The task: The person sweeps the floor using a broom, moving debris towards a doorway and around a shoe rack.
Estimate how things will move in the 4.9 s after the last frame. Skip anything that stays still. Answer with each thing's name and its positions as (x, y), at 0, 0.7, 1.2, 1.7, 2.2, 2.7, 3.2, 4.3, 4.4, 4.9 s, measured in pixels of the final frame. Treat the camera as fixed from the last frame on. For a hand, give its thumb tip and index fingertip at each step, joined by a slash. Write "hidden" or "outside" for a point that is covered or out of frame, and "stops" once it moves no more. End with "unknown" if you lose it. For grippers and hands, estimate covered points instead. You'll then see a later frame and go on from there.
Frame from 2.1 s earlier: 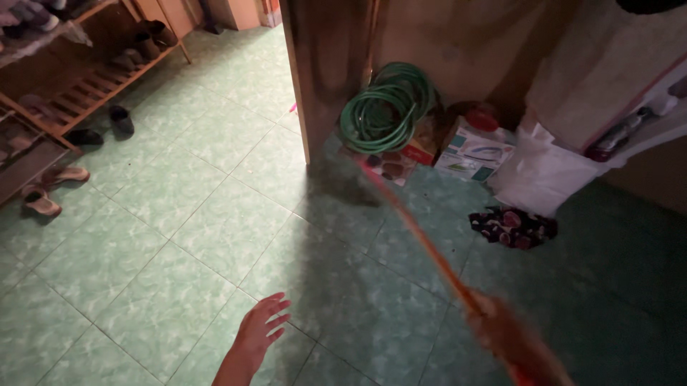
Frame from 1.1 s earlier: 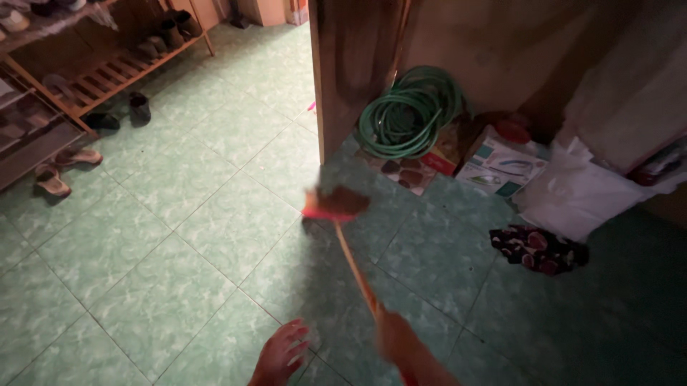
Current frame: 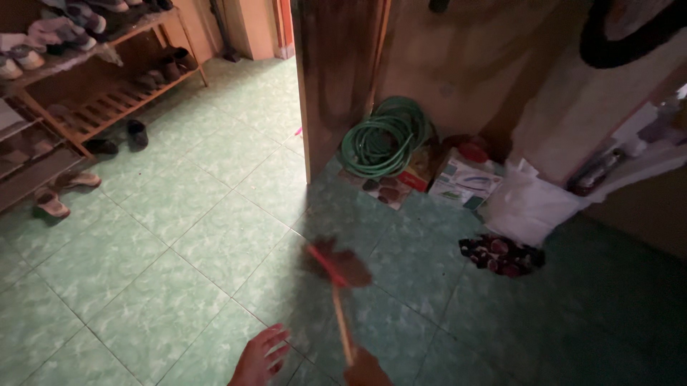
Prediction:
broom with orange handle and pink head: (339, 306) (398, 330) (281, 286) outside (245, 324) outside outside (131, 294) (73, 308) (93, 267)
left hand: (272, 329)/(282, 325) (228, 322)/(244, 313) (151, 345)/(172, 333) (138, 358)/(160, 346) outside outside outside outside outside outside
right hand: (381, 307)/(380, 315) (386, 336)/(386, 347) (340, 327)/(323, 329) (342, 368)/(347, 370) (293, 364)/(281, 364) outside outside (146, 342)/(157, 342) (103, 357)/(117, 356) (144, 269)/(144, 270)

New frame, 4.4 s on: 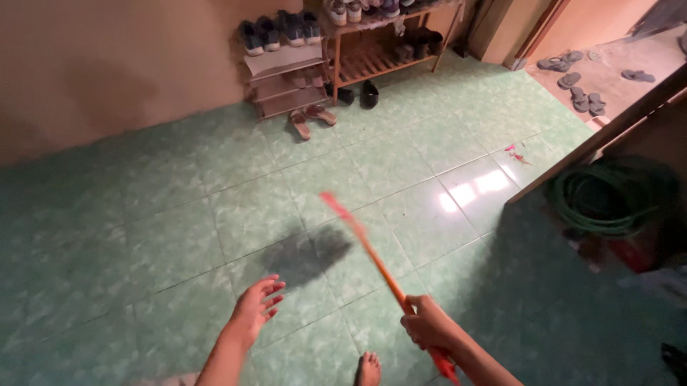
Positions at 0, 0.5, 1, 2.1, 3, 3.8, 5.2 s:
broom with orange handle and pink head: (377, 261) (355, 220) (383, 171) (354, 132) (421, 103) (415, 80) (405, 56)
left hand: (269, 281)/(276, 278) (286, 208)/(293, 208) (271, 167)/(277, 170) (269, 100)/(275, 105) (320, 69)/(324, 77) (342, 33)/(347, 43) (361, 51)/(364, 61)
right hand: (404, 317)/(406, 319) (399, 242)/(396, 241) (408, 206)/(405, 203) (384, 152)/(381, 154) (434, 133)/(431, 134) (403, 105)/(403, 107) (407, 83)/(408, 84)

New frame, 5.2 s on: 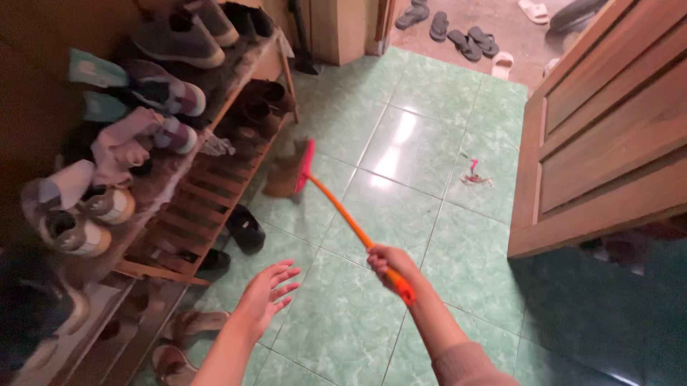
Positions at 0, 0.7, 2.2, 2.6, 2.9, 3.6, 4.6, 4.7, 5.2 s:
broom with orange handle and pink head: (339, 208) (458, 296) outside outside outside outside outside outside outside
left hand: (282, 268)/(290, 263) (336, 280)/(342, 273) outside outside (620, 369)/(627, 362) (535, 364)/(542, 360) (471, 341)/(477, 342) (482, 349)/(487, 351) (481, 377)/(485, 377)
right hand: (373, 250)/(376, 252) outside outside outside outside outside outside outside outside

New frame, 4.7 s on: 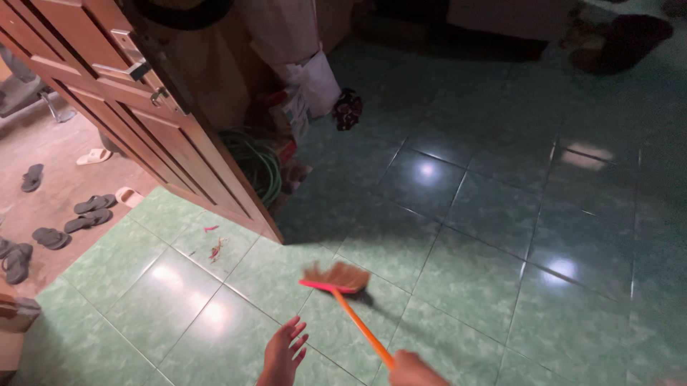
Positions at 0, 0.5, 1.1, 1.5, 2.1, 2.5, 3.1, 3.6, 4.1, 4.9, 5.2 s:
broom with orange handle and pink head: (354, 317) (456, 282) (370, 345) (458, 310) (297, 337) (372, 282) (240, 376) (323, 367) outside outside (173, 374)
left hand: (290, 326)/(298, 318) (302, 337)/(308, 330) (298, 349)/(303, 336) (276, 367)/(282, 355) (223, 375)/(235, 362) (180, 368)/(196, 355) outside/(184, 381) outside outside outside outside
right hand: (397, 368)/(399, 361) (485, 339)/(488, 328) (419, 381)/(425, 377) (494, 360)/(494, 358) (334, 373)/(342, 374) (401, 330)/(403, 321) outside outside outside outside (224, 358)/(229, 356)

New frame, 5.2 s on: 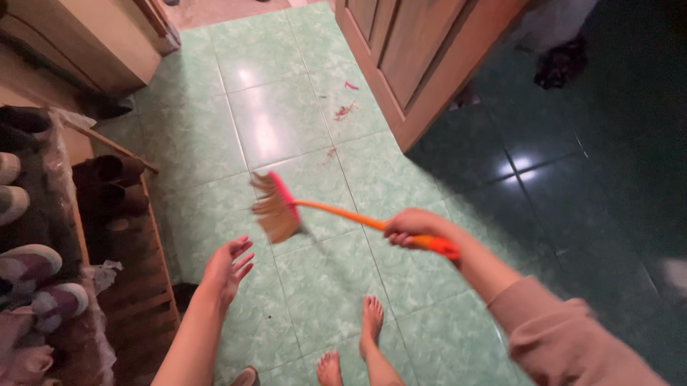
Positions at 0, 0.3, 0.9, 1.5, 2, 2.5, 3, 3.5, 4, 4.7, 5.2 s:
broom with orange handle and pink head: (338, 212) (383, 141) (360, 203) (373, 111) (355, 70) outside outside outside outside (279, 30) outside
left hand: (239, 242)/(245, 236) (237, 243)/(242, 237) (257, 216)/(263, 211) (262, 146)/(270, 146) (270, 97)/(280, 100) (295, 44)/(301, 49) (296, 3)/(296, 4) outside (278, 3)/(278, 4) (241, 36)/(238, 36) (236, 28)/(236, 31)
right hand: (384, 233)/(389, 235) (424, 176)/(423, 178) (427, 214)/(417, 213) (415, 136)/(410, 138) (383, 102)/(379, 102) (372, 25)/(369, 30) outside outside outside (319, 35)/(320, 37) outside

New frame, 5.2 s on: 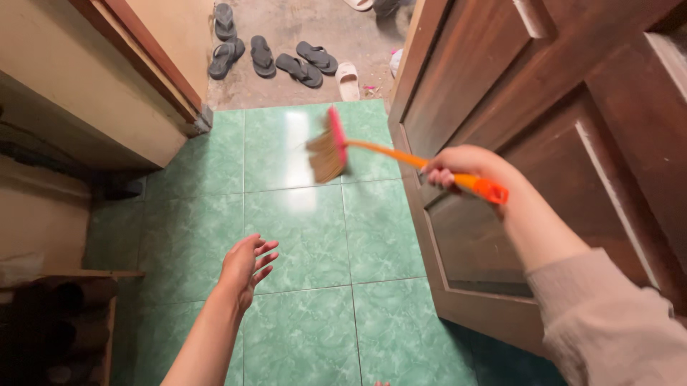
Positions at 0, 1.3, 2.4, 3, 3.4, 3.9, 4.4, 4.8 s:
broom with orange handle and pink head: (392, 153) (430, 247) outside outside outside outside outside outside
left hand: (259, 244)/(260, 237) (261, 284)/(254, 269) outside/(186, 378) outside outside outside outside outside
right hand: (428, 173)/(431, 174) (469, 286)/(464, 285) outside outside outside outside outside outside

